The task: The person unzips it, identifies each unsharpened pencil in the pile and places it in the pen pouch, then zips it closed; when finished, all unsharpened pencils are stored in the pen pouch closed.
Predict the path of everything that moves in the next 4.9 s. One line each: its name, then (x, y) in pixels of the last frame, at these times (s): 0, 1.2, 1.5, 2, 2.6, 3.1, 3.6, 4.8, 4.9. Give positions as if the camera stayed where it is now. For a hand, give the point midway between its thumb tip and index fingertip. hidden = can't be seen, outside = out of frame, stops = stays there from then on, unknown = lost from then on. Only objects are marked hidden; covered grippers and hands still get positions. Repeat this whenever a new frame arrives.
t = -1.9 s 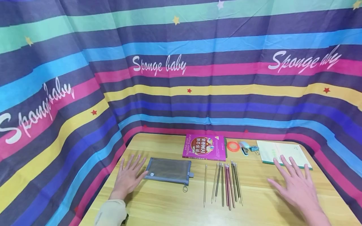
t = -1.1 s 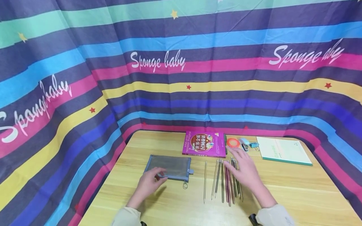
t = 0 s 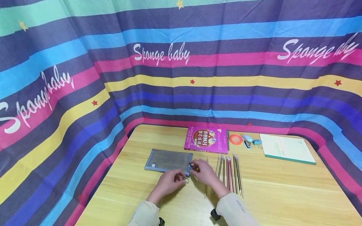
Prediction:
left hand: (184, 183) (185, 181) (184, 179) (185, 177) (186, 177) (185, 178) (185, 179) (182, 176) (181, 176)

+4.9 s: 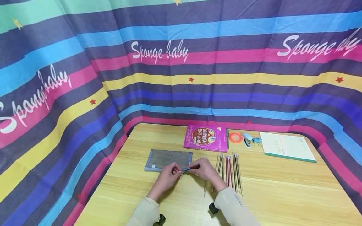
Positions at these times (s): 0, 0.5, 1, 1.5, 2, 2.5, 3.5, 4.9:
left hand: (180, 174) (175, 174) (163, 173) (149, 171) (144, 171) (143, 172) (140, 172) (159, 172)

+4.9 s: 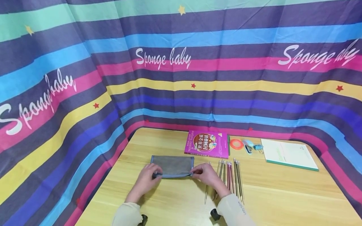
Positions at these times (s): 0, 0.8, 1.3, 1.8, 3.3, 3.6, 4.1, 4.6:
gray mesh zipper pen pouch: (173, 166) (171, 167) (171, 167) (171, 167) (171, 169) (171, 168) (173, 172) (174, 175)
left hand: (160, 177) (174, 177) (174, 175) (173, 175) (174, 175) (174, 172) (175, 170) (178, 171)
right hand: (190, 178) (191, 177) (191, 177) (191, 177) (207, 168) (227, 165) (238, 171) (233, 175)

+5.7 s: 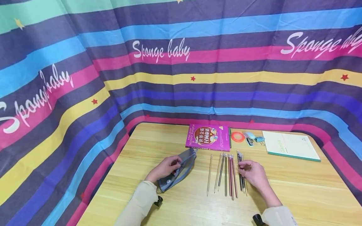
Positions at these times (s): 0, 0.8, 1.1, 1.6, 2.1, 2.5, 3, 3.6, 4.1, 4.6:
black striped unsharpened pencil: (240, 172) (237, 171) (236, 171) (236, 171) (236, 171) (236, 171) (236, 172) (228, 169) (213, 170) (202, 169)
left hand: (181, 167) (182, 168) (181, 169) (182, 168) (183, 165) (183, 167) (184, 170) (186, 170) (188, 170) (189, 170)
right hand: (240, 170) (238, 168) (236, 168) (236, 168) (236, 169) (235, 169) (235, 169) (228, 164) (215, 164) (205, 165)

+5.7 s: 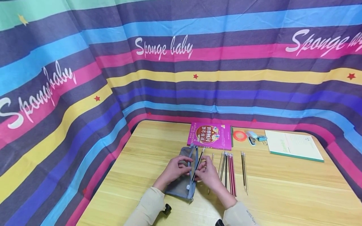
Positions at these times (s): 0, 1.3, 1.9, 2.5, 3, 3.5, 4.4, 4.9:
right hand: (196, 168) (195, 167) (194, 168) (222, 160) (233, 164) stops

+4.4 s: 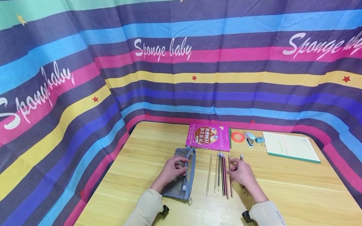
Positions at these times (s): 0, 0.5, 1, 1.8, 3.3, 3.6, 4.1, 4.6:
red striped unsharpened pencil: (230, 175) (231, 174) (227, 171) (205, 171) (193, 169) (189, 171) (182, 177) (182, 177)
right hand: (230, 170) (231, 167) (229, 159) (209, 161) (193, 167) (192, 167) (193, 167) (210, 162)

